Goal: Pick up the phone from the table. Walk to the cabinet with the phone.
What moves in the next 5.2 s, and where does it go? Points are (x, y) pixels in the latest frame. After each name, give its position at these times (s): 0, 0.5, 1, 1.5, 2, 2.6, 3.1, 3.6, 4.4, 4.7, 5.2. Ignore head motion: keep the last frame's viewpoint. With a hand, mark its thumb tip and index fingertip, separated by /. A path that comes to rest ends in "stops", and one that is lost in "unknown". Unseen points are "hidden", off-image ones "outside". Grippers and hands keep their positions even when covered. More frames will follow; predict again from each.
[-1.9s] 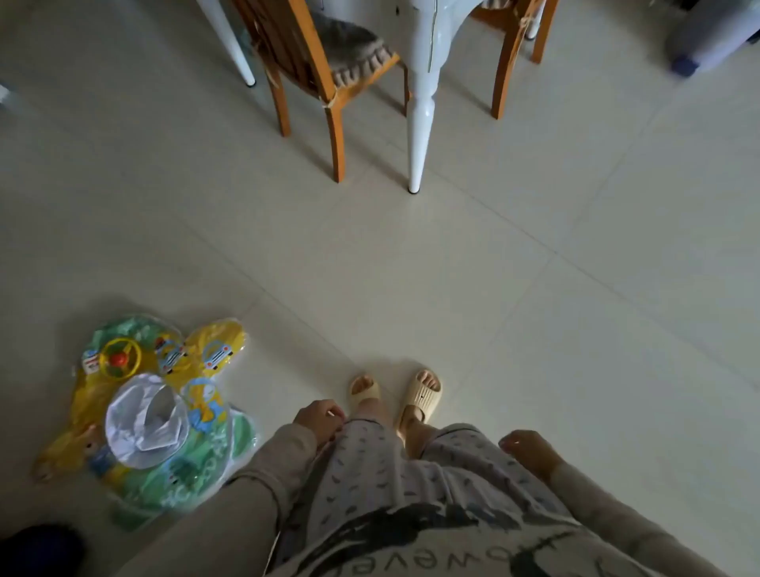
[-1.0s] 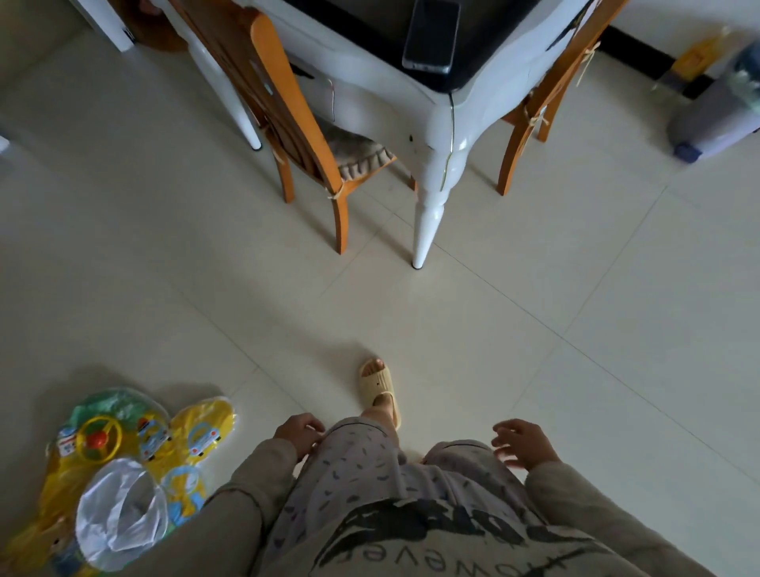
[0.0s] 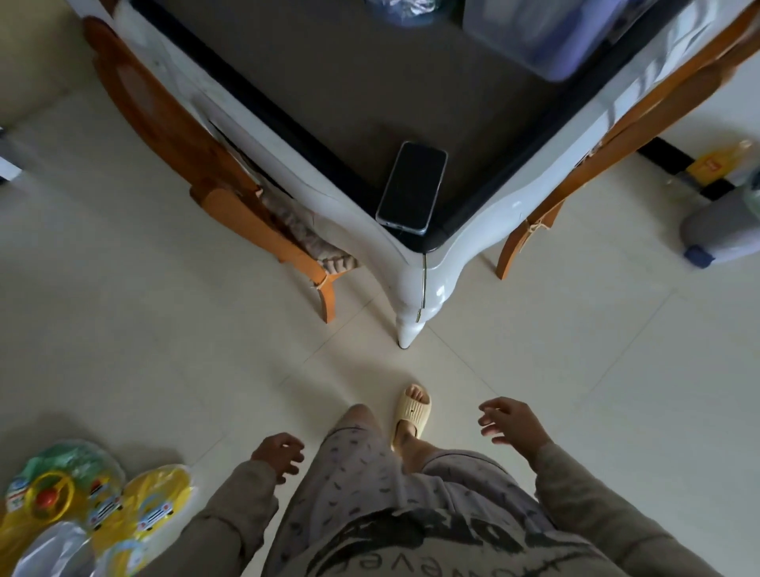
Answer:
black smartphone: (412, 187) (412, 187) (412, 187) (415, 184) (327, 333) (389, 375) (533, 452) (588, 466) outside outside outside
left hand: (296, 450)/(302, 454) (365, 261)/(373, 268) (421, 199)/(391, 169) (409, 192)/(389, 186) (319, 333)/(317, 327) (389, 370)/(390, 351) (525, 444)/(524, 447) (597, 467)/(588, 451) outside outside outside
right hand: (489, 412)/(478, 412) (494, 411)/(488, 412) (528, 416)/(522, 417) (506, 398)/(501, 399) (494, 394)/(486, 395) (453, 574)/(449, 566) outside outside outside outside outside

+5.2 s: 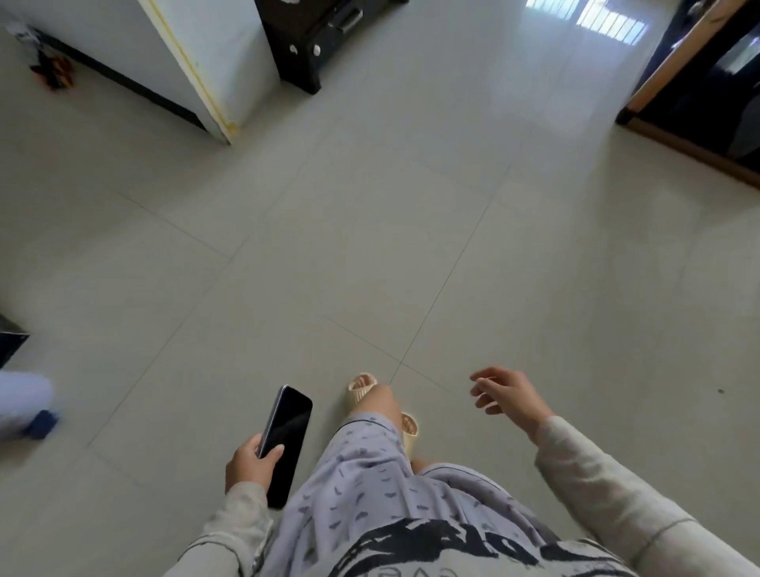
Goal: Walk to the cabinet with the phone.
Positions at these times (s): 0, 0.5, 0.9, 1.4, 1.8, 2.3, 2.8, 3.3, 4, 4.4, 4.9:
black smartphone: (284, 445) (328, 262) (370, 131) (377, 103) (359, 64) outside outside outside outside outside outside
left hand: (280, 450)/(277, 454) (327, 264)/(326, 260) (365, 129)/(359, 134) (372, 104)/(370, 105) (356, 60)/(351, 69) outside outside outside outside outside outside
right hand: (480, 384)/(470, 383) (511, 275)/(504, 275) (535, 181)/(530, 173) (504, 31)/(498, 33) (485, 9)/(480, 12) outside outside outside outside outside outside

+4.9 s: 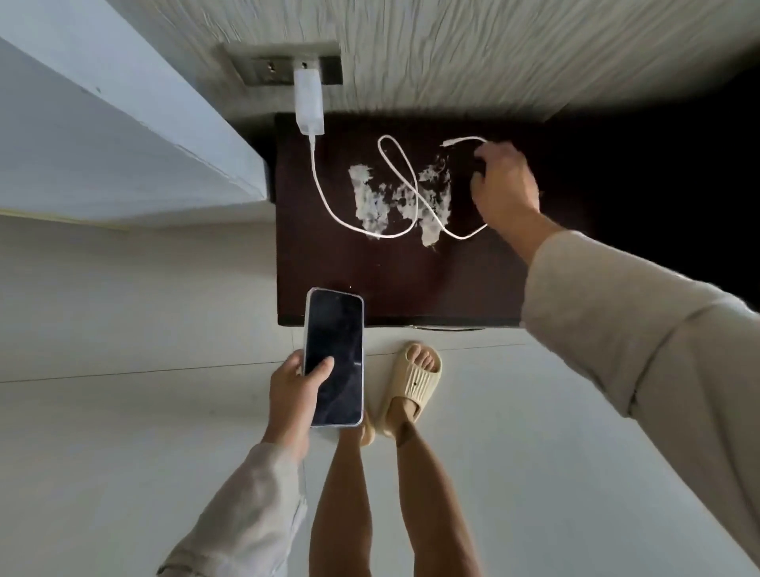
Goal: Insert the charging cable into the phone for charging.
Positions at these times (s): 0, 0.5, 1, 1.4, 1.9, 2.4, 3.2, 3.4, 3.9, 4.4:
black smartphone: (334, 357) (307, 345) (326, 312) (325, 306) (331, 286) (334, 289) (345, 263) (391, 285) (394, 263) (397, 253)
white charging cable: (414, 195) (404, 208) (371, 236) (378, 255) (399, 259) (397, 256) (408, 237) (437, 234) (431, 242) (428, 251)
left hand: (332, 355)/(334, 355) (305, 341)/(308, 338) (319, 316)/(332, 311) (316, 307)/(330, 303) (326, 287)/(332, 271) (327, 284)/(326, 287) (346, 273)/(350, 255) (389, 292)/(393, 281) (394, 259)/(391, 268) (381, 300)/(383, 301)
right hand: (479, 173)/(476, 153) (454, 171)/(455, 162) (429, 359)/(401, 347) (379, 385)/(364, 419) (391, 380)/(371, 354) (389, 381)/(367, 361) (370, 379)/(360, 347) (400, 393)/(392, 379) (398, 324)/(396, 322) (392, 334)/(388, 329)

